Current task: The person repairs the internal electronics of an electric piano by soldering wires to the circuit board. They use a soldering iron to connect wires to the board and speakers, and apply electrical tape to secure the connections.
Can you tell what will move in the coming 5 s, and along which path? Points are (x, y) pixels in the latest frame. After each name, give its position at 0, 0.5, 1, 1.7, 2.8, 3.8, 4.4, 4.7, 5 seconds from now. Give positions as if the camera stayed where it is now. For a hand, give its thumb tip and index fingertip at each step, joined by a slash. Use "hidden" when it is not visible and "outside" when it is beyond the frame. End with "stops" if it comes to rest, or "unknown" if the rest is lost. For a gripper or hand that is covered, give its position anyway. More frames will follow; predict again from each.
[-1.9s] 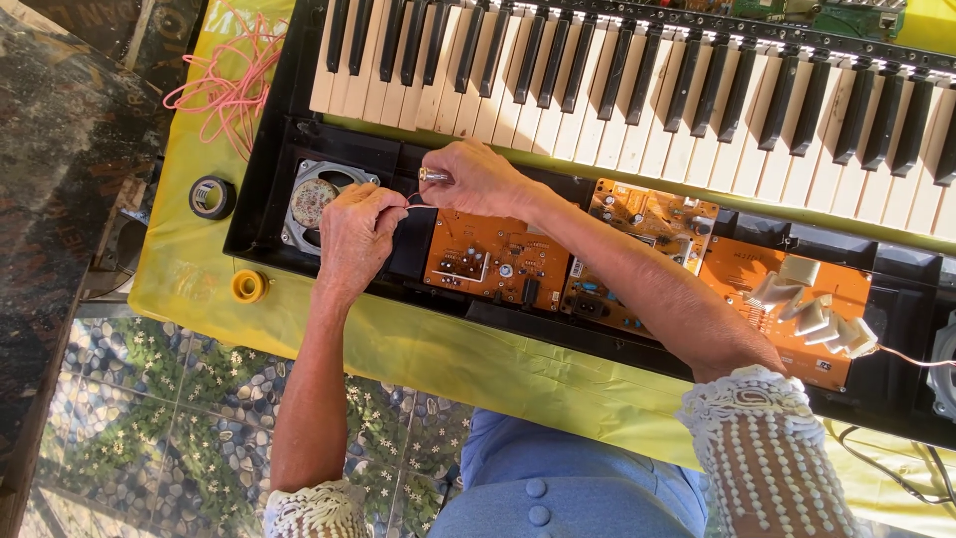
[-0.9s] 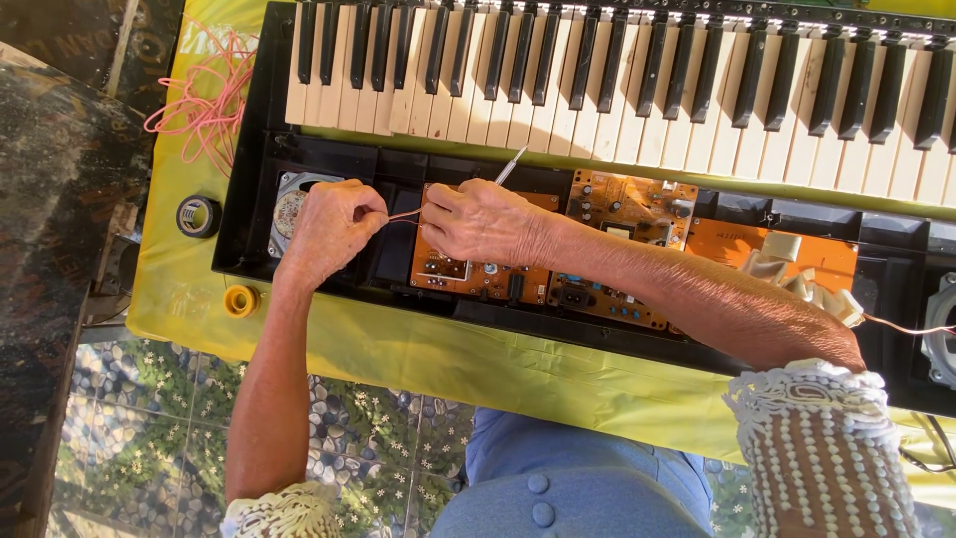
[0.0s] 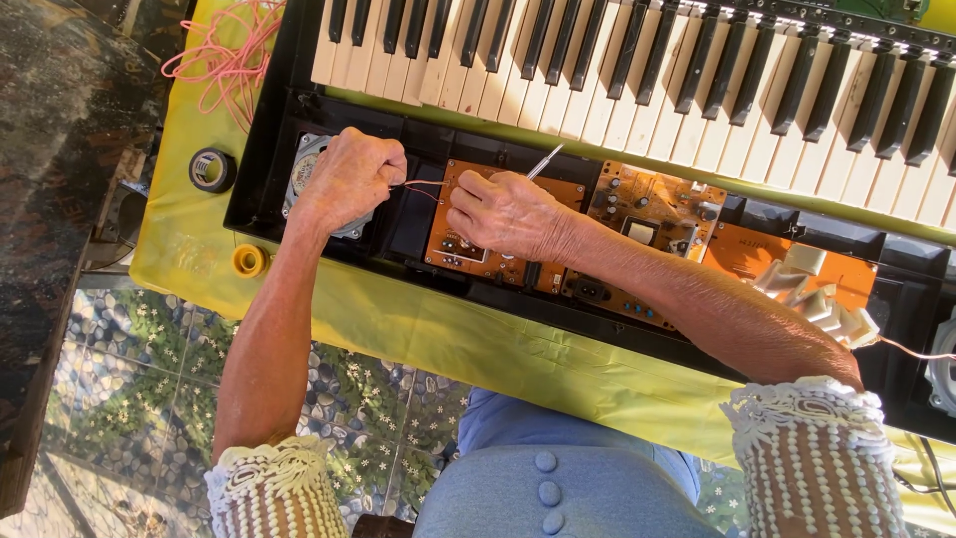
silver nail clipper: (532, 173) (545, 163) (548, 165) (549, 166) (494, 199) (511, 179) (502, 175) (481, 179) (483, 177)
short pink speaker wire: (415, 184) (417, 191) (416, 191) (416, 192) (412, 190) (386, 191) hidden hidden hidden
left hand: (402, 176)/(396, 183) (389, 161)/(395, 161) (399, 199)/(398, 180) (400, 198)/(397, 194) (399, 205)/(392, 206) (479, 172)/(480, 181) (486, 171)/(488, 175) (492, 169)/(477, 167) (481, 172)/(459, 179)
right hand: (459, 218)/(475, 217) (462, 211)/(480, 208) (464, 206)/(484, 211) (462, 205)/(482, 211) (499, 199)/(498, 182) (503, 166)/(501, 174) (516, 180)/(513, 159) (504, 166)/(499, 160) (508, 139)/(500, 155)

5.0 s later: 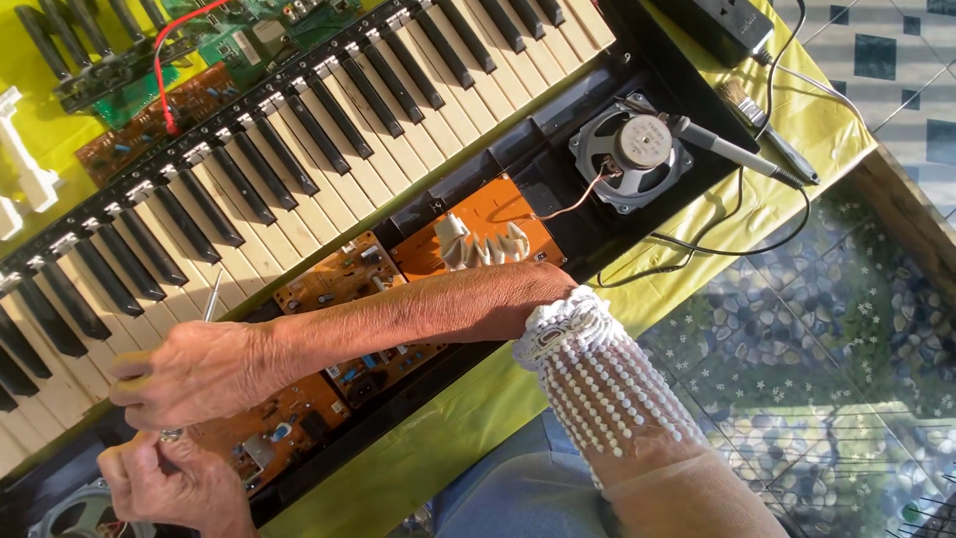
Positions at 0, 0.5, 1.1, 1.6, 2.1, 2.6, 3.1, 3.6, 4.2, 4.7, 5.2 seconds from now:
silver nail clipper: (173, 430) (444, 169) (438, 185) (419, 119) (424, 113) (389, 140) (410, 154) (446, 176) (436, 182) (440, 170) (441, 165)
left hand: (160, 436)/(170, 441) (165, 411)/(171, 406) (173, 390)/(178, 384) (157, 412)/(170, 402) (164, 386)/(175, 390) (262, 310)/(233, 301) (216, 286)/(209, 255) (239, 298)/(234, 285) (323, 320)/(316, 321) (327, 326)/(312, 326) (331, 325)/(314, 325)
right hand: (162, 382)/(166, 402) (409, 159)/(435, 161) (434, 173)/(446, 170) (377, 204)/(341, 179) (365, 211)/(358, 183) (328, 217)/(322, 207) (346, 228)/(343, 219) (394, 232)/(383, 232) (377, 238)/(368, 232) (393, 234)/(372, 225) (387, 227)/(377, 220)

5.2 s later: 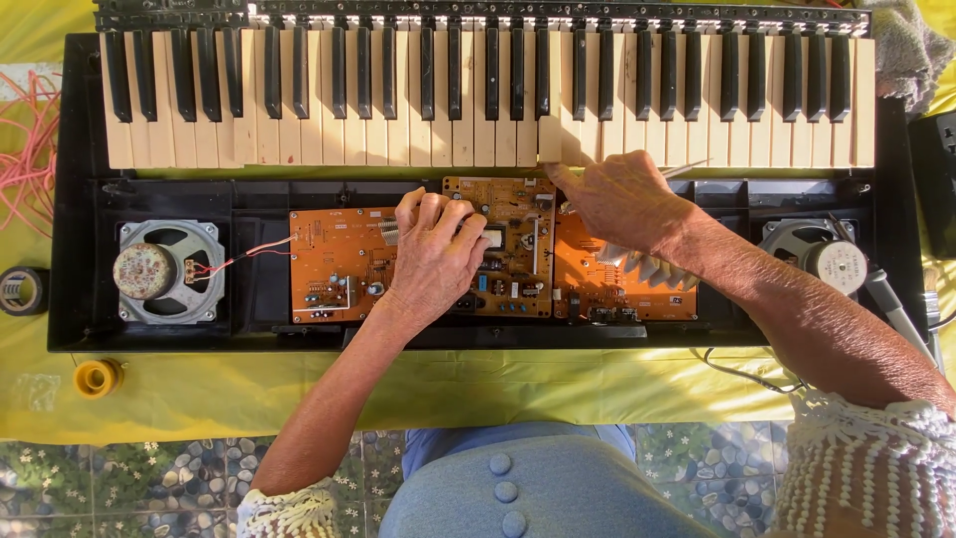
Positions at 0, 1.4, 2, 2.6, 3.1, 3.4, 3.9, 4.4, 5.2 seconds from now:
silver nail clipper: (669, 173) (669, 173) (662, 174) (662, 170) (659, 170) (675, 178) (688, 172) (672, 140) (677, 109)
left hand: (487, 237)/(478, 228) (558, 231)/(534, 169) (565, 221)/(539, 181) (573, 218)/(539, 186) (567, 217)/(541, 177) (569, 219)/(538, 182) (567, 232)/(536, 179) (564, 226)/(539, 176) (562, 225)/(531, 176)
right hand: (581, 192)/(573, 180) (590, 199)/(587, 189) (582, 193)/(584, 191) (582, 199)/(584, 192) (581, 205)/(585, 201) (595, 201)/(601, 201) (595, 187)/(597, 189) (583, 161)/(571, 126) (589, 120)/(582, 103)

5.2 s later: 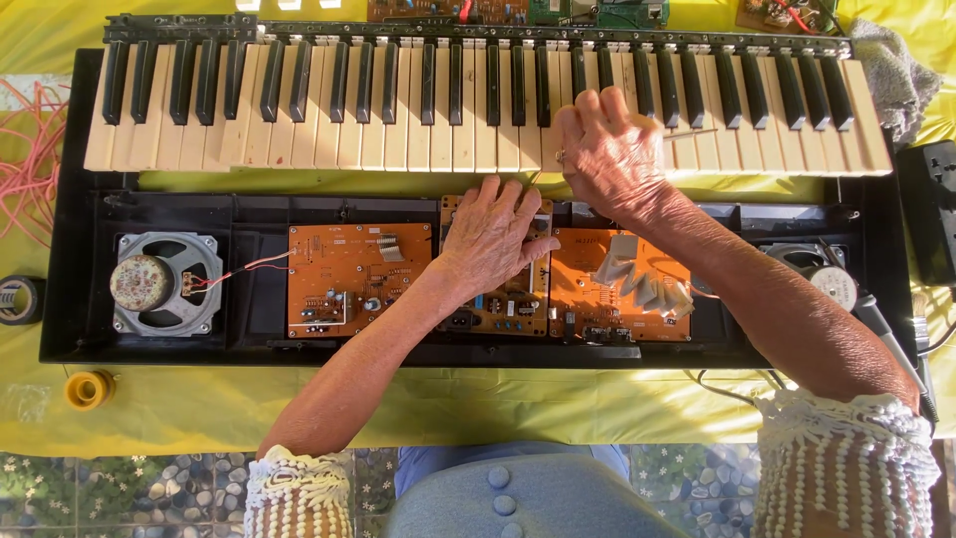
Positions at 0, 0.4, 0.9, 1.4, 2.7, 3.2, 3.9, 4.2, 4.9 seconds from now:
silver nail clipper: (672, 136) (573, 138) (572, 129) (662, 137) (481, 284) (377, 255) (336, 259) (316, 281) (319, 287)
short pink speaker wire: (243, 267) (243, 267) (243, 267) (243, 267) (243, 267) (282, 257) (185, 289) (157, 301) (118, 308)
left hand: (559, 245)/(529, 197) (510, 175)/(507, 188) (464, 180)/(462, 181) (462, 220)/(437, 184) (190, 316)/(175, 303) (290, 262)/(282, 260) (315, 267)/(314, 267) (293, 288)/(288, 291) (287, 301)/(281, 306)
right hand: (586, 144)/(579, 128) (589, 142)/(586, 107) (590, 134)/(587, 103) (573, 155)/(570, 132) (433, 283)/(463, 251) (335, 267)/(360, 246) (342, 263)/(346, 255) (327, 296)/(331, 294) (319, 302)/(322, 290)

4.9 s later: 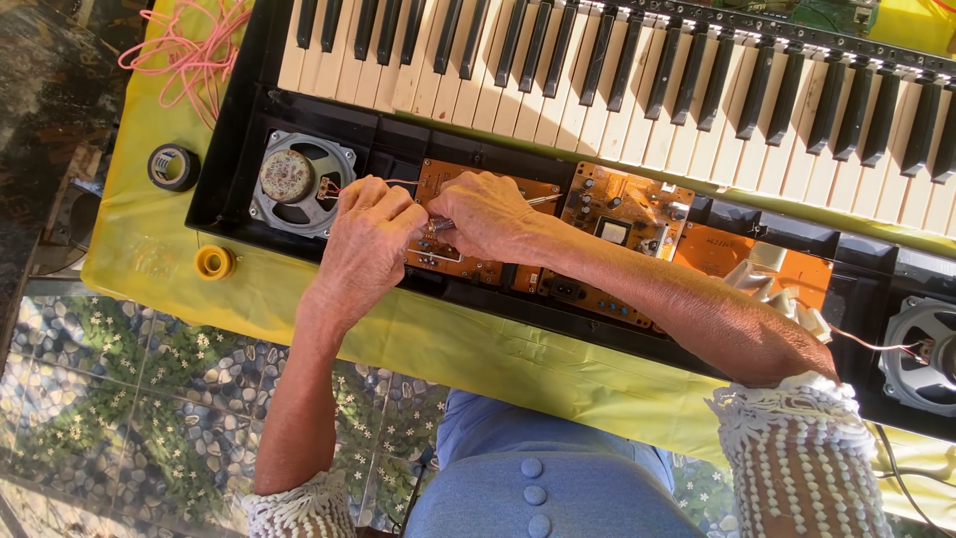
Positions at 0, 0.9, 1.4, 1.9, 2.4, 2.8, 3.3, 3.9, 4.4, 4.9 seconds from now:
silver nail clipper: (444, 226) (456, 209) (460, 221) (450, 212) (432, 217) (430, 204) (433, 184) (444, 194) (433, 202) (428, 200)
short pink speaker wire: (394, 181) (394, 181) (394, 181) (394, 181) (401, 166) (412, 161) (409, 152) (419, 160) (407, 159) (395, 167)
left hand: (414, 231)/(412, 233) (440, 218)/(431, 219) (434, 217)/(424, 207) (389, 216)/(398, 183) (405, 217)/(406, 198) (410, 202)/(408, 195) (412, 179)/(406, 181) (417, 177)/(418, 183) (409, 179)/(408, 185) (407, 188)/(401, 192)
right hand: (440, 240)/(446, 229) (456, 219)/(464, 214) (459, 229)/(460, 226) (447, 228)/(454, 219) (432, 224)/(436, 215) (430, 212)/(435, 206) (428, 195)/(430, 185) (447, 212)/(441, 197) (433, 215)/(427, 191) (418, 211)/(424, 191)

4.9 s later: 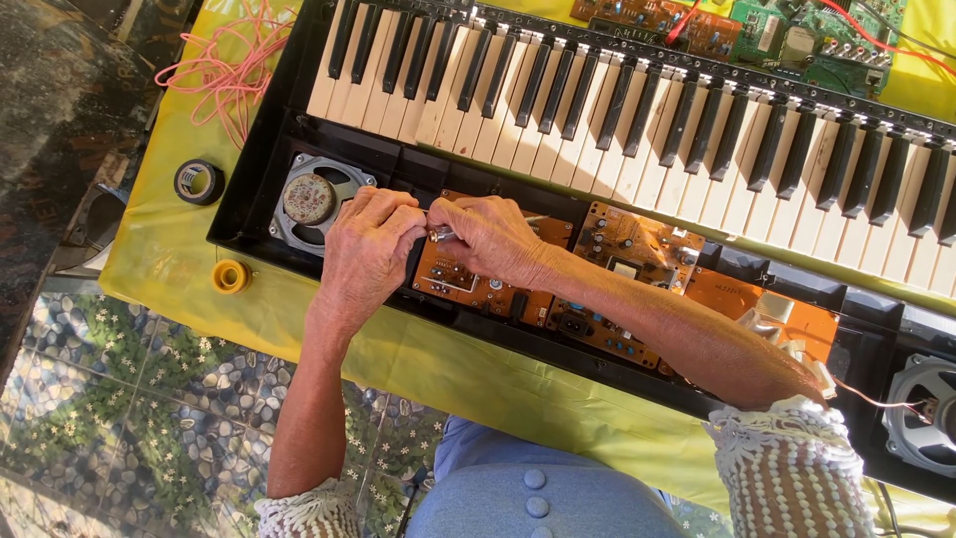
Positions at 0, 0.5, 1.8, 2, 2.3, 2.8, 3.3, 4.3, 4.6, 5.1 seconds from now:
silver nail clipper: (444, 235) (454, 211) stops
short pink speaker wire: (426, 229) (438, 212) stops
left hand: (425, 223)/(418, 226) (435, 214)/(426, 219) (435, 215)/(428, 219) (434, 216)/(427, 218) (435, 215)/(428, 219) (434, 216)/(427, 220) (435, 216)/(429, 220) (434, 217)/(429, 221) (433, 217)/(427, 220) (446, 222)/(433, 222)
right hand: (433, 244)/(441, 226) (450, 221)/(457, 209) (449, 221)/(454, 208) stops

